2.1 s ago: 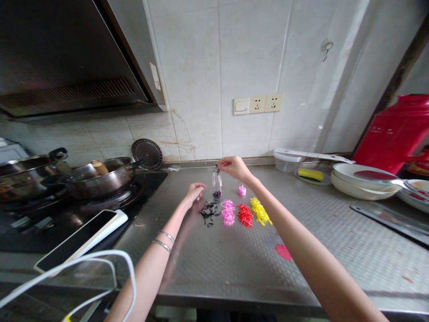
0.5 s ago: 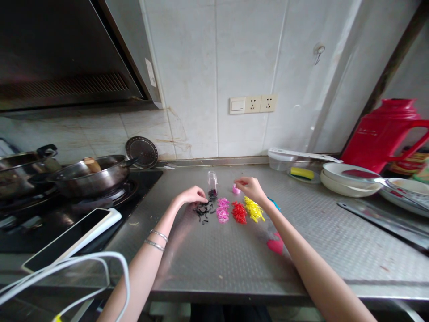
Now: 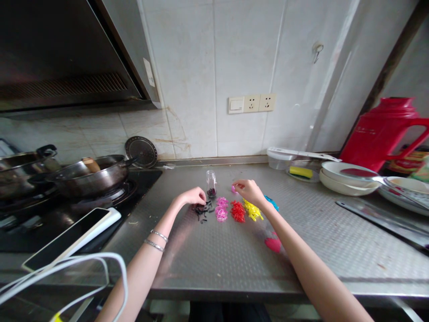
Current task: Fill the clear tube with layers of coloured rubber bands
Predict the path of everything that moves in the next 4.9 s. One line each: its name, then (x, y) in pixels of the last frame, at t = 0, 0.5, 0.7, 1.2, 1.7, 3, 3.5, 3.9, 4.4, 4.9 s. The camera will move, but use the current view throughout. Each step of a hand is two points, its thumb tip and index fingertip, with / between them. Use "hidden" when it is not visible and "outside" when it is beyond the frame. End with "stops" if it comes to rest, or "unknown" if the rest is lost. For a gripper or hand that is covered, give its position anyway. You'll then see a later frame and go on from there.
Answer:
bunch of black rubber bands: (203, 205) (201, 192) (201, 182) (202, 168) (207, 169) hidden hidden hidden hidden hidden
small rubber band: hidden hidden hidden hidden hidden hidden (226, 196) (226, 196) (226, 192) (216, 166)
left hand: (204, 204)/(205, 205) (201, 193)/(201, 193) (201, 182)/(200, 182) (202, 171)/(201, 170) (208, 169)/(206, 168) (208, 169)/(208, 170) (195, 195)/(194, 196) (195, 198)/(195, 199) stops
right hand: (237, 188)/(232, 186) (237, 189)/(233, 188) (237, 189)/(233, 187) (236, 189)/(233, 187) (236, 189)/(232, 188) (230, 196)/(227, 196) (229, 195)/(227, 197) (230, 195)/(227, 196) (230, 191)/(227, 193) (218, 168)/(215, 168)

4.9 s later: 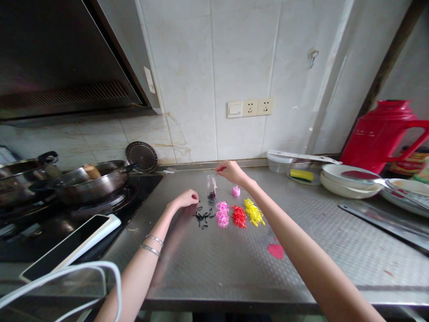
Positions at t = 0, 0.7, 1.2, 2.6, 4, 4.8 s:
black rubber band: (198, 202) (197, 198) (197, 194) (216, 176) hidden hidden
bunch of black rubber bands: hidden hidden hidden hidden (201, 218) (201, 200)
left hand: (198, 202)/(198, 203) (197, 199)/(197, 201) (196, 194)/(198, 194) (212, 173)/(212, 173) (199, 218)/(199, 218) (200, 202)/(199, 203)
right hand: (219, 173)/(215, 173) (219, 176)/(214, 175) (237, 190)/(233, 189) (239, 192)/(234, 191) (237, 196)/(232, 195) (236, 196)/(232, 196)

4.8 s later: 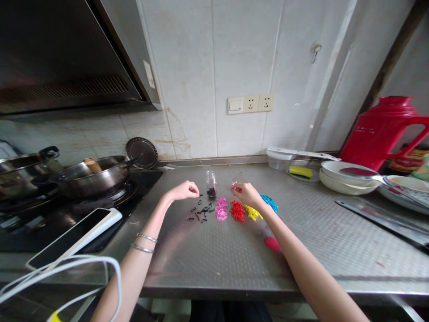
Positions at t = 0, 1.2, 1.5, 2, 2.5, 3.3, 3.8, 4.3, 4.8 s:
bunch of black rubber bands: (200, 195) (212, 169) hidden hidden hidden hidden hidden hidden hidden
bunch of black rubber bands: hidden hidden hidden hidden (210, 208) (209, 210) (208, 208) (212, 180) (208, 169)
left hand: (199, 196)/(198, 197) (212, 171)/(212, 172) (210, 170)/(210, 169) (199, 189)/(199, 190) (200, 196)/(200, 199) stops
right hand: (235, 191)/(231, 192) (235, 191)/(231, 192) (235, 191)/(231, 192) (230, 195)/(226, 193) (213, 209)/(208, 203) (214, 211)/(209, 212) (214, 209)/(208, 209) (216, 182)/(210, 180) (212, 170)/(205, 168)

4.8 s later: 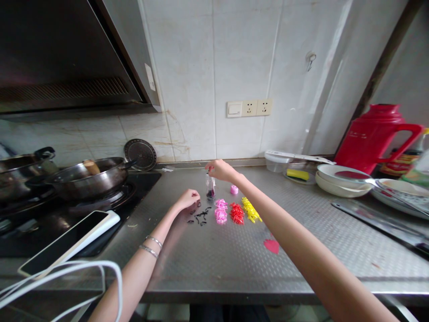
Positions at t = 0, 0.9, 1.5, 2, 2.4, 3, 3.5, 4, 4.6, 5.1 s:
bunch of black rubber bands: hidden hidden hidden (205, 212) (206, 212) (204, 212) (201, 194) (204, 167) (211, 170) hidden
left hand: (199, 198)/(199, 201) (202, 203)/(201, 204) (203, 206)/(204, 207) (207, 208)/(208, 208) (207, 214)/(205, 212) (202, 213)/(205, 216) (201, 194)/(201, 195) (204, 170)/(203, 169) (212, 172)/(211, 172) (213, 173)/(212, 174)
right hand: (212, 173)/(206, 170) (223, 178)/(216, 176) (234, 190)/(228, 187) stops

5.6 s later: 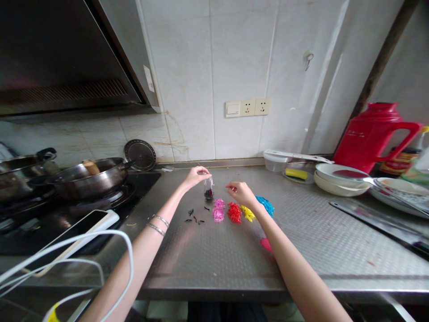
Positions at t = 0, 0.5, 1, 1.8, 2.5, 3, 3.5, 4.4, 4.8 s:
bunch of black rubber bands: (191, 212) (191, 212) (191, 212) (193, 213) (195, 182) (209, 171) hidden hidden hidden
black rubber band: (206, 208) (206, 208) (206, 208) (205, 210) (204, 210) (205, 206) (205, 204) (213, 185) (210, 169)
left hand: (210, 175)/(209, 175) (208, 174)/(207, 170) (199, 187)/(198, 188) (191, 214)/(191, 216) (195, 184)/(195, 184) (210, 171)/(209, 171) (209, 173)/(209, 173) (197, 190)/(197, 190) (196, 190)/(196, 191)
right hand: (231, 190)/(225, 189) (231, 190)/(225, 189) (214, 204)/(209, 202) (210, 207)/(204, 206) (211, 209)/(205, 208) (210, 206)/(203, 203) (211, 206)/(203, 201) (218, 188)/(213, 182) (214, 168)/(209, 160)

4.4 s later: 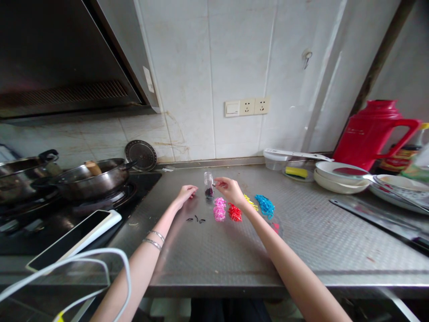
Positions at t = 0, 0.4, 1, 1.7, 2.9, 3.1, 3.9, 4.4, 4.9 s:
black rubber band: (213, 184) (210, 168) hidden hidden hidden hidden hidden hidden hidden
bunch of black rubber bands: (196, 219) (196, 219) (196, 219) (196, 219) (200, 218) (202, 218) (201, 218) (201, 218) (203, 205)
left hand: (197, 189)/(198, 190) (196, 189)/(197, 191) (196, 190)/(197, 191) (196, 194)/(194, 195) (198, 220)/(199, 220) (199, 221)/(201, 220) (201, 224)/(202, 215) (202, 218)/(203, 220) (203, 205)/(204, 207)
right hand: (218, 187)/(213, 181) (214, 167)/(209, 159) (223, 173)/(220, 164) (237, 185)/(233, 179) (237, 186)/(231, 178) (237, 186)/(231, 179) (236, 187)/(230, 181) stops

